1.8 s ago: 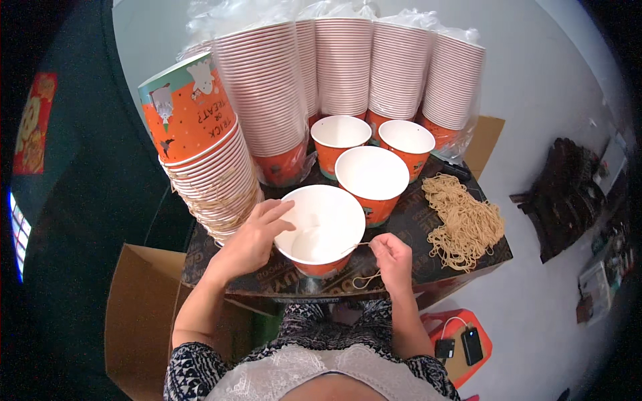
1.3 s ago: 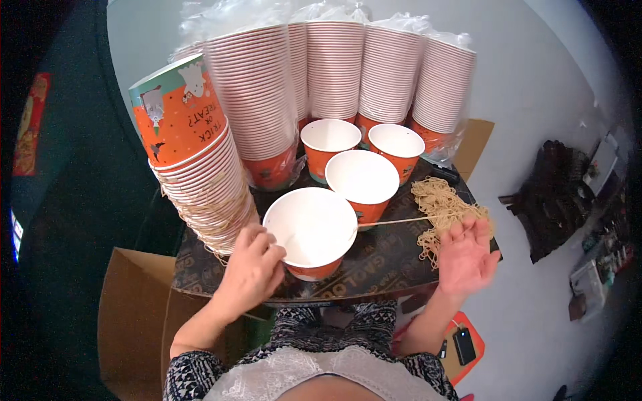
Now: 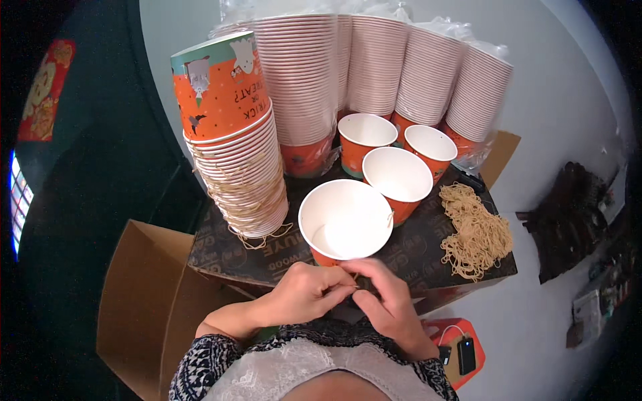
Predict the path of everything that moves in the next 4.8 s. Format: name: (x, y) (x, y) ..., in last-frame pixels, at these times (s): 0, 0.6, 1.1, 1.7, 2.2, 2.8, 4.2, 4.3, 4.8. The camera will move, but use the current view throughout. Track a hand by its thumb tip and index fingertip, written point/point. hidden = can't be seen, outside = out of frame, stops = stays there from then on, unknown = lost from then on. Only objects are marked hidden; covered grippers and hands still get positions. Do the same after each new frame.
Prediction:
orange Halloween paper bucket: (345, 223) (339, 224) (322, 225) (330, 222) (329, 221) (336, 221) (333, 225) stops
piece of tan twine: (363, 276) (415, 260) (378, 221) (362, 227) (372, 223) (370, 219) (370, 219) (371, 219) (339, 203)
left hand: (348, 291)/(350, 285) (291, 233)/(298, 225) (337, 261)/(335, 251) (331, 258)/(344, 233) (318, 257)/(320, 253) (317, 248)/(320, 241) (356, 243)/(350, 247) (355, 243)/(352, 246) (360, 251)/(357, 251)
right hand: (358, 289)/(358, 264) (490, 258)/(484, 261) (400, 269)/(407, 269) (370, 262)/(373, 260) (357, 264)/(365, 265) (355, 259)/(363, 258) (364, 260)/(367, 256) (375, 254)/(376, 250) (362, 216)/(360, 205)

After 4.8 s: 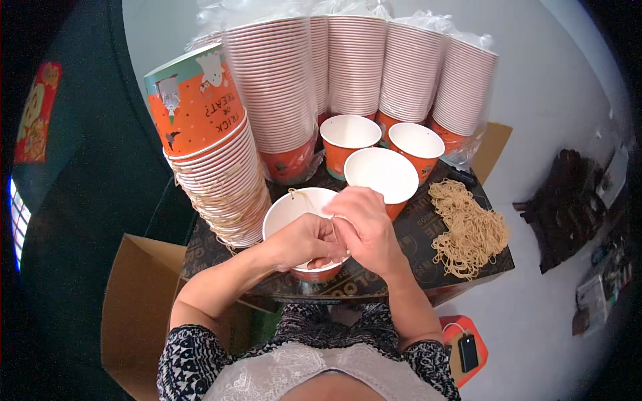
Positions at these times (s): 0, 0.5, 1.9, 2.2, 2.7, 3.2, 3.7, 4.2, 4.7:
piece of tan twine: (316, 209) (302, 207) (316, 215) (313, 213) (316, 213) (314, 215) (315, 213) (321, 211) (321, 215)
left hand: (341, 256)/(338, 256) (341, 249)/(337, 248) (334, 253)/(329, 247) (332, 248)/(326, 246) (333, 250)/(327, 250) (335, 251)/(329, 252) (336, 248)/(331, 250) (330, 240)/(328, 242) (331, 255)/(327, 252)
right hand: (340, 220)/(336, 210) (350, 248)/(352, 244) (346, 254)/(348, 247) (358, 244)/(363, 239) (343, 248)/(346, 241) (355, 235)/(359, 231) (347, 254)/(351, 251) (347, 268)/(350, 265) (347, 252)/(344, 251)

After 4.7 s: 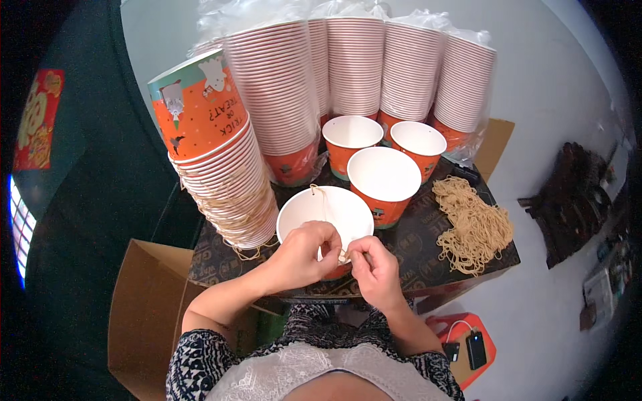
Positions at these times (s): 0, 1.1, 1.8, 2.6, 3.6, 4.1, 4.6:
piece of tan twine: (327, 215) (333, 222) (338, 228) (338, 224) (344, 224) (341, 223) (338, 221)
left hand: (338, 255)/(333, 252) (339, 262)/(336, 259) (339, 261)/(336, 259) (340, 263)/(339, 261) stops
right hand: (353, 251)/(351, 250) (355, 260)/(357, 256) (358, 266)/(362, 259) (370, 260)/(366, 247) (380, 255)/(376, 252) (359, 259)/(363, 255) (360, 258)/(361, 254)

